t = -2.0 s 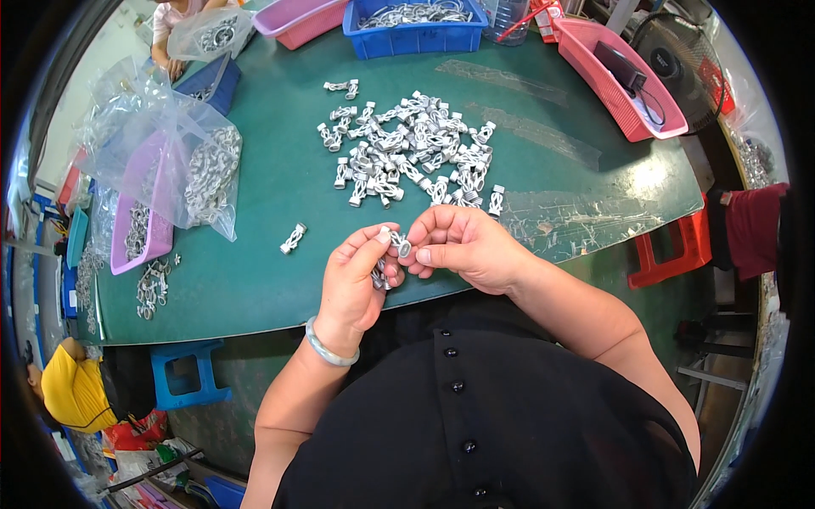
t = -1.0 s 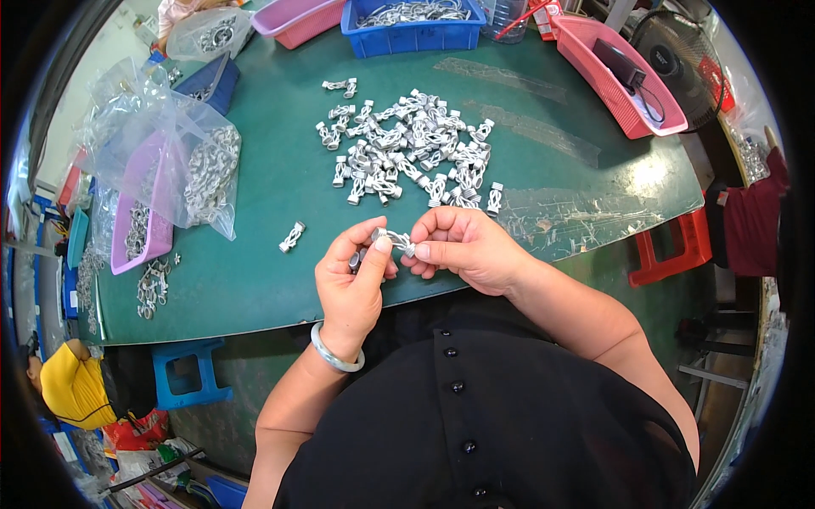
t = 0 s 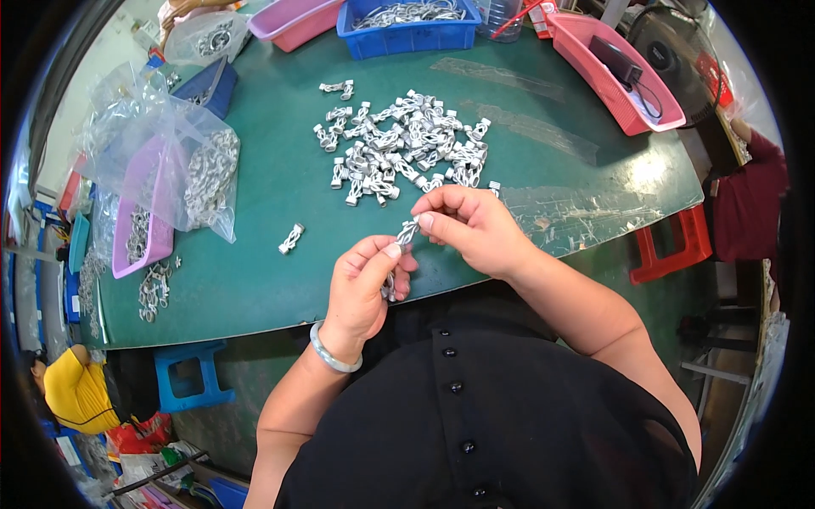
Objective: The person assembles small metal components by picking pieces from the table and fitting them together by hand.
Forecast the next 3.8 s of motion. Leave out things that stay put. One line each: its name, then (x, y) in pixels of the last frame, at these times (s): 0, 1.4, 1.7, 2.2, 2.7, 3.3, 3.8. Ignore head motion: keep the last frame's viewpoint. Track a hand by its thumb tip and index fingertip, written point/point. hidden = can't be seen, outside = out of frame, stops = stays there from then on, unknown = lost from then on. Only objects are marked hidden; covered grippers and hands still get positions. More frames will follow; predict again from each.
silver openwork metal connector: (407, 233) (418, 243) (418, 242) (413, 166) hidden hidden hidden
bunch of silver metal connectors: (388, 288) (389, 274) (389, 273) (387, 280) (387, 278) (389, 279) (356, 257)
left hand: (391, 246)/(405, 245) (423, 262)/(424, 262) (423, 262)/(424, 261) (400, 254)/(409, 243) (389, 255)/(396, 236) (389, 252)/(399, 238) (384, 242)/(376, 220)
right hand: (424, 222)/(416, 217) (422, 227)/(404, 220) (423, 227)/(405, 219) (408, 145)/(407, 146) (396, 73)/(391, 61) (396, 151)/(390, 137) (397, 238)/(386, 228)

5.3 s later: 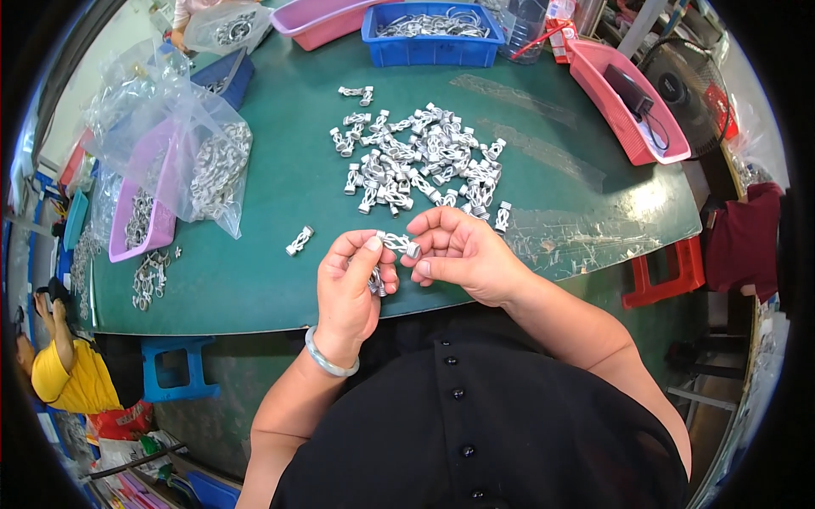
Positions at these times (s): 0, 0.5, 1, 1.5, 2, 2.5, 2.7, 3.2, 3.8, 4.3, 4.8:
silver openwork metal connector: (399, 244) (402, 242) (432, 36) hidden hidden hidden hidden hidden hidden hidden hidden
silver openwork metal connector: hidden hidden hidden hidden (390, 184) (395, 246) stops
left hand: (371, 239)/(378, 236) (379, 249)/(381, 243) (386, 253)/(393, 246) (382, 256)/(391, 247) (375, 248)/(387, 232) (376, 246)/(384, 225) (382, 251)/(385, 227) (399, 261)/(396, 240) (379, 246)/(387, 241) (379, 246)/(390, 239) (382, 251)/(388, 225)
right hand: (420, 267)/(412, 231) (424, 252)/(417, 236) (440, 39)/(437, 41) (402, 155)/(391, 143) (410, 187)/(397, 178) (421, 263)/(410, 225) (423, 261)/(415, 227) (421, 262)/(413, 235) (421, 263)/(418, 230) stops

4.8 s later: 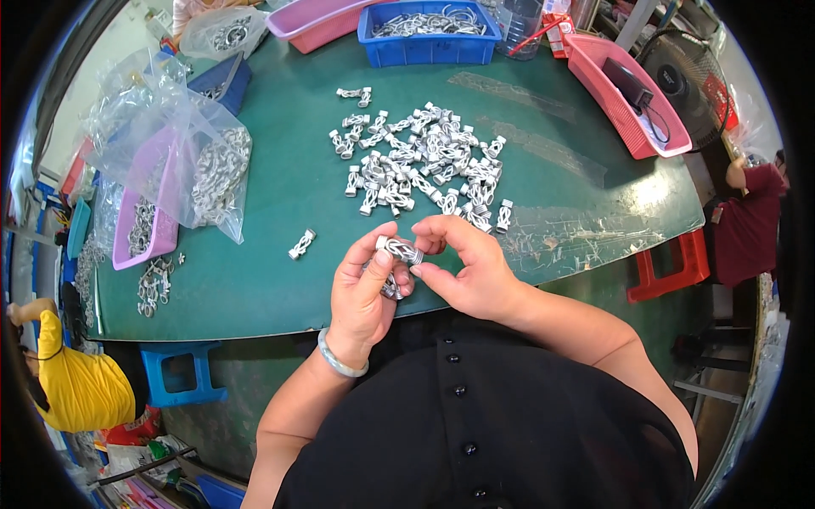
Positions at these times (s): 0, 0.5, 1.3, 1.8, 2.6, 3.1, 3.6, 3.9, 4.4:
bunch of silver metal connectors: (390, 286) (383, 286) (373, 278) (372, 279) (389, 285) (370, 277) (385, 284) stops
silver openwork metal connector: (400, 251) (393, 251) (377, 264) hidden hidden hidden hidden hidden hidden
silver openwork metal connector: hidden hidden hidden (403, 207) (400, 242) (406, 248) (401, 247) stops
left hand: (383, 253)/(389, 226) (373, 251)/(383, 225) (371, 261)/(367, 245) (364, 260)/(368, 232) (395, 255)/(394, 230) (405, 262)/(401, 234) (380, 240)/(391, 229) (380, 240)/(393, 232) (382, 246)/(388, 224)
right hand: (421, 266)/(419, 231) (431, 253)/(426, 222) (414, 207)/(413, 193) (417, 218)/(419, 201) (419, 238)/(407, 240) (418, 239)/(404, 240) (426, 239)/(406, 239) (426, 242)/(405, 241) (420, 252)/(412, 243)

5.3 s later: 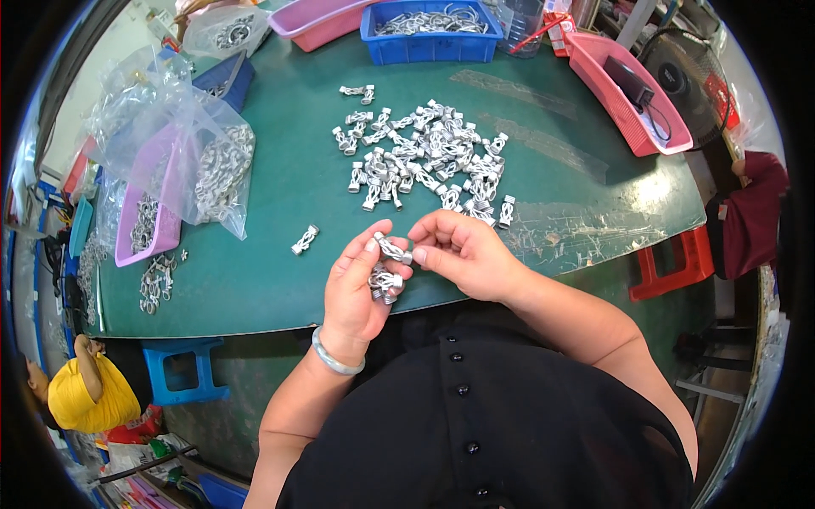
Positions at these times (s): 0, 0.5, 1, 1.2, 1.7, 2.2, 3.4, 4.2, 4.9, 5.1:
bunch of silver metal connectors: (386, 284) (376, 283) (379, 281) (382, 286) (386, 284) (387, 289) (279, 222) hidden hidden hidden
silver openwork metal connector: hidden hidden (413, 220) (417, 259) (426, 259) hidden (422, 259) (428, 229) (428, 243) (430, 247)
left hand: (369, 241)/(385, 225) (359, 240)/(374, 229) (363, 236)/(375, 230) (372, 241)/(381, 235) (377, 241)/(384, 243) (376, 239)/(385, 247) (276, 176)/(287, 187) (328, 185)/(330, 166) (424, 259)/(425, 227) (429, 264)/(427, 229)
right hand: (420, 253)/(415, 241) (399, 210)/(411, 200) (426, 214)/(421, 216) (422, 251)/(409, 248) (417, 275)/(414, 261) (421, 267)/(414, 269) (433, 257)/(425, 254) (448, 241)/(449, 230) (437, 249)/(432, 236) (438, 248)/(431, 238)

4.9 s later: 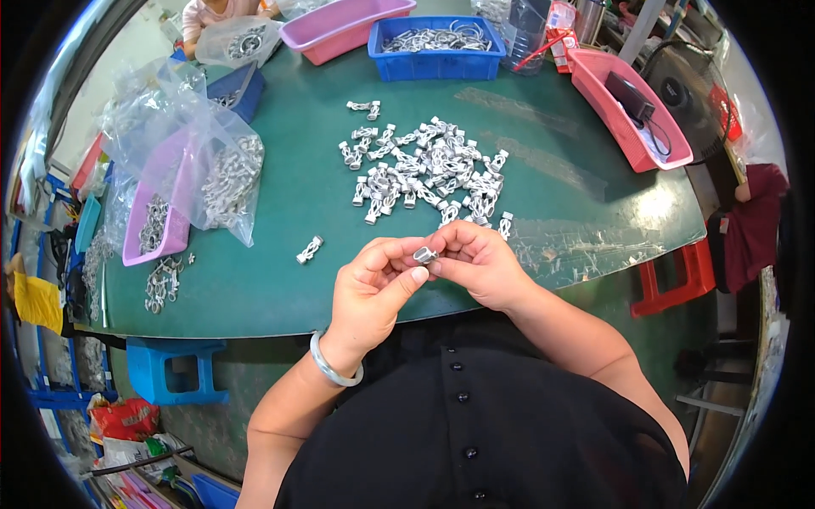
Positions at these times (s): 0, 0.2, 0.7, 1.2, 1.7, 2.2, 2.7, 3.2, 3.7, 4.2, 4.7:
silver openwork metal connector: (425, 256) (428, 260) (421, 260) (417, 255) (419, 255) (420, 260) (390, 267) (382, 281) (379, 270) (375, 255) (379, 274)
silver openwork metal connector: hidden hidden hidden hidden hidden hidden hidden hidden (394, 226) (402, 241) (412, 251)
left hand: (421, 271)/(423, 241) (426, 276)/(425, 243) (422, 275)/(408, 238) (406, 268)/(393, 232) (404, 269)/(393, 235) (409, 265)/(412, 237) (386, 257)/(398, 241) (377, 259)/(385, 248) (377, 235)/(381, 210) (393, 250)/(394, 223) (412, 262)/(408, 240)
right hand: (435, 262)/(430, 249) (436, 262)/(429, 251) (442, 257)/(439, 251) (443, 262)/(434, 237) (440, 265)/(437, 227) (433, 270)/(433, 234) (430, 250)/(431, 232) (409, 185)/(413, 179) (417, 226)/(411, 228) (424, 245)/(414, 243) (427, 253)/(410, 247)

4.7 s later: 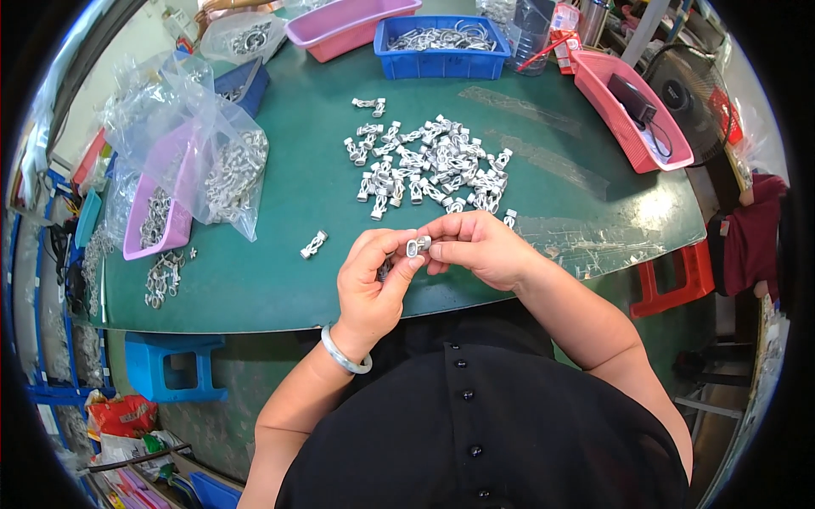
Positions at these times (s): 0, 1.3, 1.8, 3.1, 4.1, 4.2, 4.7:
silver openwork metal connector: (385, 268) (396, 279) (400, 277) (397, 285) (374, 260) (359, 250) hidden
silver openwork metal connector: (418, 246) (409, 249) (410, 247) (412, 243) (378, 244) (361, 235) (306, 202)
left hand: (417, 257)/(414, 235) (394, 245)/(414, 238) (392, 241)/(414, 242) (398, 249)/(403, 227) (360, 226)/(377, 213) (348, 217)/(360, 205) (303, 173)/(312, 169)
right hand: (432, 248)/(416, 242) (434, 269)/(418, 270) (434, 265)/(418, 267) (431, 257)/(428, 240) (432, 228)/(428, 211) (418, 190)/(415, 178) (324, 114)/(316, 87)

